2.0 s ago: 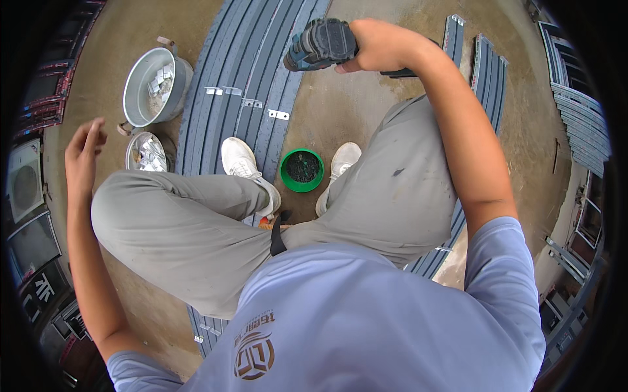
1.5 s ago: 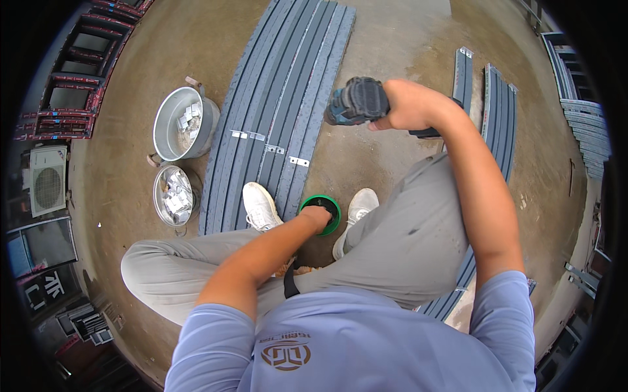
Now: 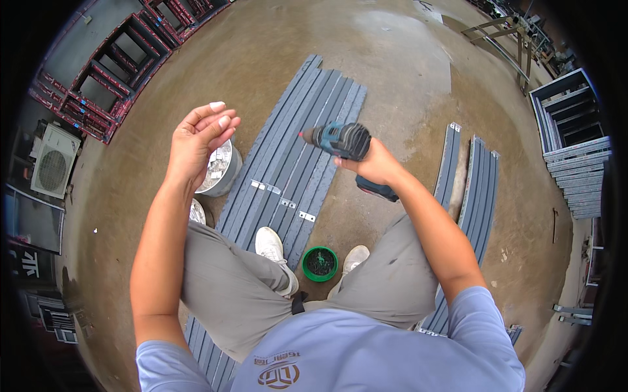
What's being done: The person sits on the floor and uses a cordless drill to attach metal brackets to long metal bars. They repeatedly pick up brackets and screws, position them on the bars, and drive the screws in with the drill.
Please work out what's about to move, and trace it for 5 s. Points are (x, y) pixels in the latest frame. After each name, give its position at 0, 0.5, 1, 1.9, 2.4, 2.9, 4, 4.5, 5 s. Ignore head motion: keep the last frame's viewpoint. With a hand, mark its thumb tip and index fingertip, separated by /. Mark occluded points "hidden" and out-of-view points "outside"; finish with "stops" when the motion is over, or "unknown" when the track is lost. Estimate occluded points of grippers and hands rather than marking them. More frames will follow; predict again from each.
blue and black cordless drill: (343, 142) (331, 151) (330, 153) (328, 163) (362, 147) (350, 143) (315, 169) (273, 155) (260, 154)
small black screw: hidden (251, 113) (256, 117) (260, 119) (306, 110) (300, 118) (273, 160) hidden hidden
left hand: (229, 120)/(226, 109) (244, 104)/(244, 105) (249, 107)/(248, 104) (258, 107)/(263, 107) (236, 168)/(230, 170) (271, 223)/(262, 221) (288, 214)/(283, 197) (289, 218)/(282, 197) (286, 220)/(280, 198)
right hand: (336, 164)/(340, 152) (303, 168)/(308, 161) (303, 172)/(308, 165) (317, 182)/(317, 170) (336, 160)/(340, 154) (329, 158)/(332, 154) (306, 183)/(305, 176) (283, 172)/(294, 169) (280, 165)/(284, 170)

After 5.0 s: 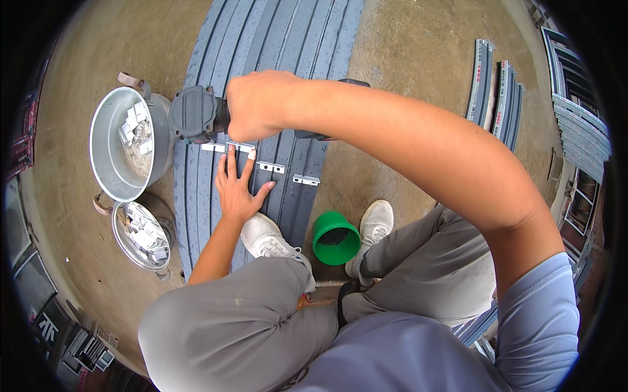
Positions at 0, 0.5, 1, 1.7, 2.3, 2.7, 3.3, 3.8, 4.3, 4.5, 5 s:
blue and black cordless drill: (201, 114) (199, 116) (211, 136) (215, 139) (219, 143) (219, 143) (219, 146) (218, 149) hidden hidden hidden
right hand: (248, 127)/(256, 127) (246, 126)/(255, 126) (249, 142)/(259, 137) (254, 142)/(265, 137) (265, 125)/(260, 125) (261, 132)/(253, 127) (257, 136)/(252, 125) (253, 142)/(244, 127) unknown

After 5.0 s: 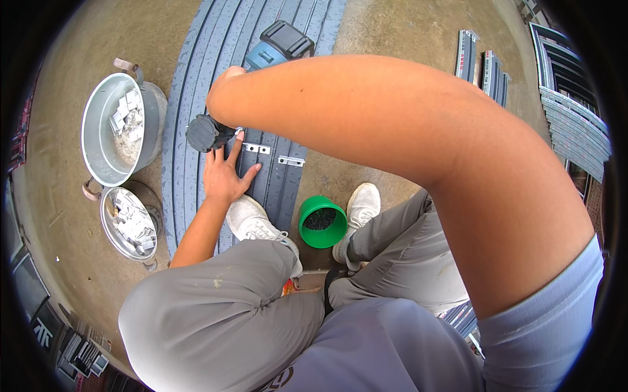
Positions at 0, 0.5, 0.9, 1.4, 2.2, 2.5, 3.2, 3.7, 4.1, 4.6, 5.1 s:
blue and black cordless drill: hidden (209, 133) (209, 134) (209, 134) (314, 95) (337, 97) (344, 98) (340, 103) (337, 105) (339, 110) (336, 113)
left hand: (256, 167)/(241, 134) (256, 167)/(242, 135) (256, 168)/(241, 135) (256, 168)/(242, 137) (240, 141)/(223, 122) (239, 134)/(228, 125) (239, 134)/(226, 131) (241, 134)/(214, 120) (240, 134)/(215, 119) (241, 134)/(220, 124) (243, 132)/(220, 126)

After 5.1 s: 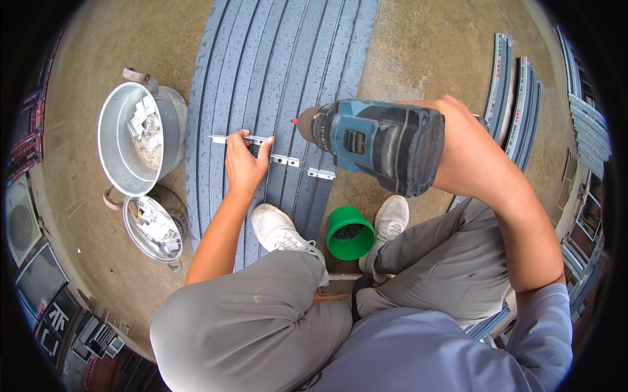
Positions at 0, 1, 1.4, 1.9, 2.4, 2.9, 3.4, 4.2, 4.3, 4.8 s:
blue and black cordless drill: (375, 142) (389, 82) (419, 79) (442, 86) (426, 99) (411, 91) (419, 71) (414, 72) (414, 73) (407, 67)
left hand: (270, 140)/(246, 132) (229, 183)/(239, 162) (313, 226)/(331, 213) (330, 218)/(328, 219) (333, 219)/(329, 219) (328, 215)/(323, 216) (332, 211)/(327, 210) (335, 215)/(336, 210) (337, 216)/(338, 211) (339, 220)/(342, 215)
right hand: (405, 157)/(400, 138) (430, 122)/(426, 110) (452, 135)/(442, 112) (461, 157)/(452, 125) (454, 156)/(439, 127) (434, 144)/(433, 117) (446, 129)/(433, 102) (441, 127)/(429, 97) (440, 128)/(429, 98) (432, 124)/(426, 94)

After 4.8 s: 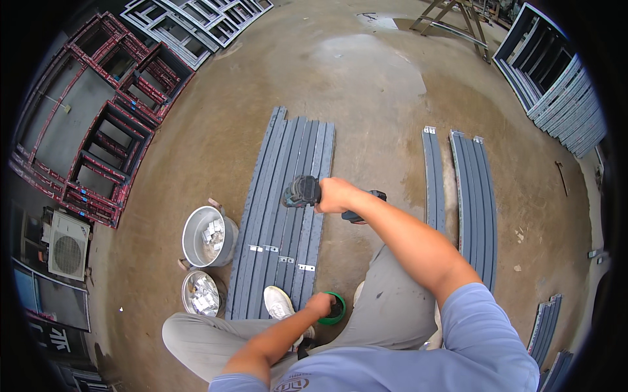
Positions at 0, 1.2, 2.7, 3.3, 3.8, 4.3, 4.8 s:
blue and black cordless drill: (303, 192) (293, 216) (254, 235) (257, 238) stops
left hand: (329, 306)/(333, 303) (218, 208)/(218, 206) (247, 217)/(253, 222) (253, 221)/(257, 226) (253, 219)/(258, 227) (248, 221)/(252, 227) (246, 222)/(251, 229)
right hand: (321, 210)/(321, 200) (285, 243)/(283, 221) (271, 237)/(276, 238) (272, 237)/(277, 239) (275, 236)/(278, 238) (269, 235)/(271, 237) (269, 236)/(270, 237)

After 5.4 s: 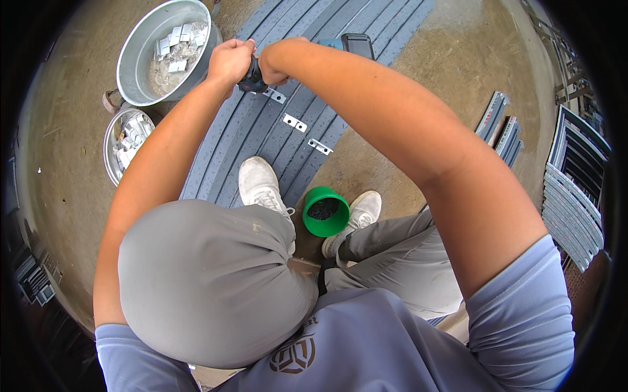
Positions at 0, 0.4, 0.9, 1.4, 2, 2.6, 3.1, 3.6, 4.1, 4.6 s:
blue and black cordless drill: (253, 75) (254, 75) (253, 77) (252, 79) (252, 79) (358, 104) (422, 175) (439, 170) (460, 182) (444, 167)
left hand: (254, 41)/(255, 52) (253, 42)/(254, 53) (249, 47)/(251, 56) (244, 49)/(247, 57) (242, 44)/(245, 56) (195, 78)/(200, 81) (239, 89)/(236, 103) (324, 214)/(319, 211) (313, 201)/(310, 201) (307, 194)/(303, 192)
right hand: (283, 77)/(282, 81) (286, 76)/(283, 81) (283, 78)/(280, 80) (280, 78)/(274, 75) (288, 73)/(288, 71) (396, 106)/(385, 98) (448, 181)/(440, 162) (465, 191)/(463, 179) (465, 209)/(474, 192) (448, 202)/(452, 178)

